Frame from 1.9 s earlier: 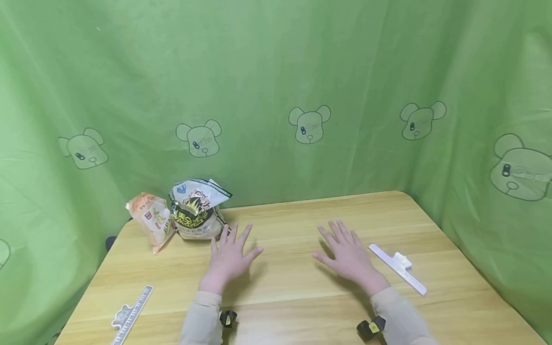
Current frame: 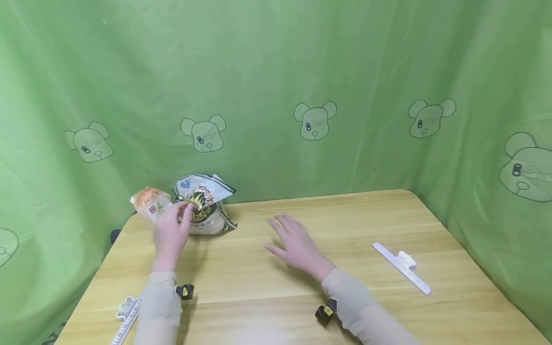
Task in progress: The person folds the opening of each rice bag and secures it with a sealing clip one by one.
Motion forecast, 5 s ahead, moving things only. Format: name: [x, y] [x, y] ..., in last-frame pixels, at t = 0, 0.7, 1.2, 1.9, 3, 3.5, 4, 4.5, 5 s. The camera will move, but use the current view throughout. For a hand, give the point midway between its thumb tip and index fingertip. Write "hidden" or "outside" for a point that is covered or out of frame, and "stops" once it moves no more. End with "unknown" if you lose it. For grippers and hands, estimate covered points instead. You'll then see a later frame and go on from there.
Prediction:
large rice bag with black and yellow label: [203, 205] [203, 205] [203, 205] [201, 205] [214, 209] [222, 209] [233, 210] [243, 210] [255, 210]
left hand: [204, 203] [189, 193] [190, 191] [190, 194] [200, 196] [206, 196] [216, 197] [226, 197] [239, 197]
right hand: [280, 230] [259, 224] [246, 213] [235, 197] [247, 198] [257, 198] [267, 197] [279, 198] [291, 199]

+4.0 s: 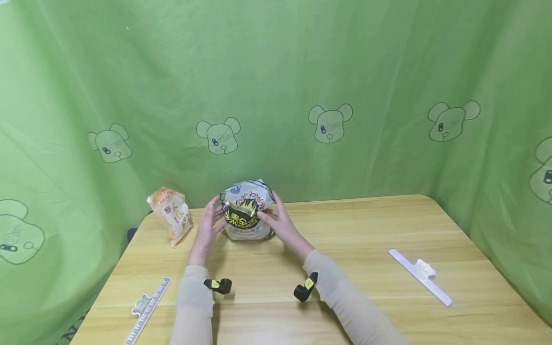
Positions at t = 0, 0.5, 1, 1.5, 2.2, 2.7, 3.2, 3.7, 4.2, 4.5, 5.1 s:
large rice bag with black and yellow label: [246, 212] [256, 212] [269, 213] [282, 214] [296, 217] [304, 220] [315, 224] [326, 224] [333, 223] stops
left hand: [229, 198] [239, 199] [252, 199] [265, 202] [281, 205] [291, 208] [302, 211] [312, 212] [319, 210] [316, 208] [308, 199]
right hand: [280, 200] [292, 201] [304, 202] [318, 203] [333, 205] [342, 208] [353, 213] [365, 214] [372, 212] [374, 212] [376, 199]

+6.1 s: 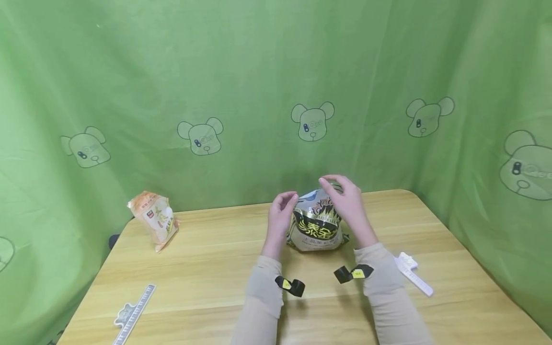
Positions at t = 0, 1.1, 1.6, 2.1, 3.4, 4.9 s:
left hand: [310, 193] [315, 198] [319, 196] [331, 190] [315, 197] [302, 203]
right hand: [335, 178] [341, 189] stops

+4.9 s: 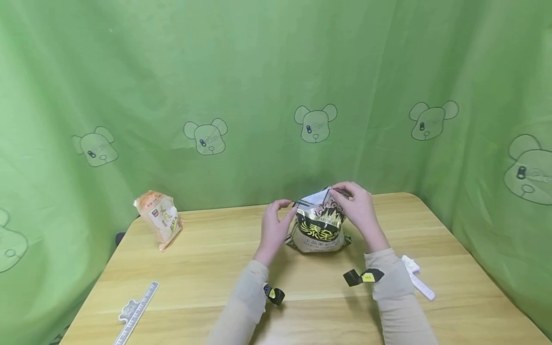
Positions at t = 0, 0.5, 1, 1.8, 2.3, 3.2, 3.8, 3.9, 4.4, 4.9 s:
left hand: [306, 204] [296, 218] [279, 237] [235, 252] [206, 263] [158, 281] [148, 297] [148, 299] [149, 305] [149, 307]

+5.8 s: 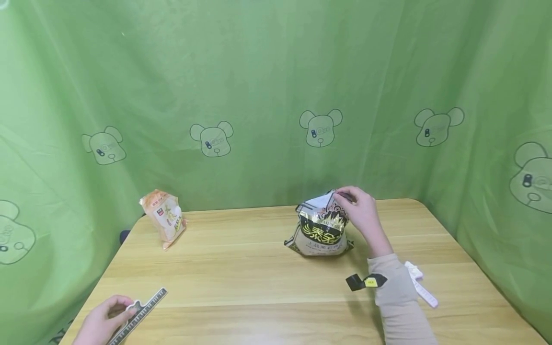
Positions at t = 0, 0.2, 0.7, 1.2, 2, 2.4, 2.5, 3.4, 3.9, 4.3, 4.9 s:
gray sealing clip with star-shaped handle: [138, 314] [139, 313] [140, 305] [145, 295] [177, 274] [188, 263] [191, 261] [215, 242] [230, 234] [239, 227] [256, 221]
left hand: [152, 306] [153, 306] [155, 295] [160, 282] [191, 264] [201, 254] [205, 251] [228, 235] [243, 227] [252, 222] [267, 215]

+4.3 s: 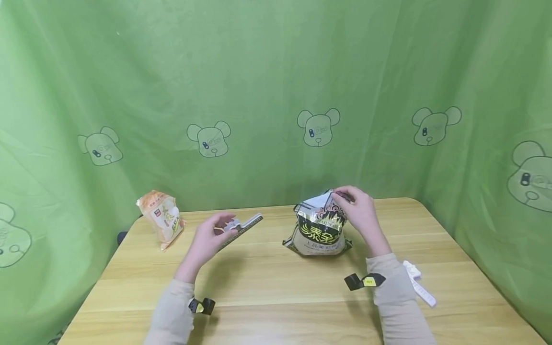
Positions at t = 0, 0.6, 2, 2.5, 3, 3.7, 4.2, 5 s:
gray sealing clip with star-shaped handle: [236, 228] [253, 221] [272, 209] [273, 208] [274, 211] [286, 211] [293, 208] [302, 204]
left hand: [250, 222] [265, 215] [283, 207] [284, 207] [283, 209] [296, 208] [301, 206] [308, 203]

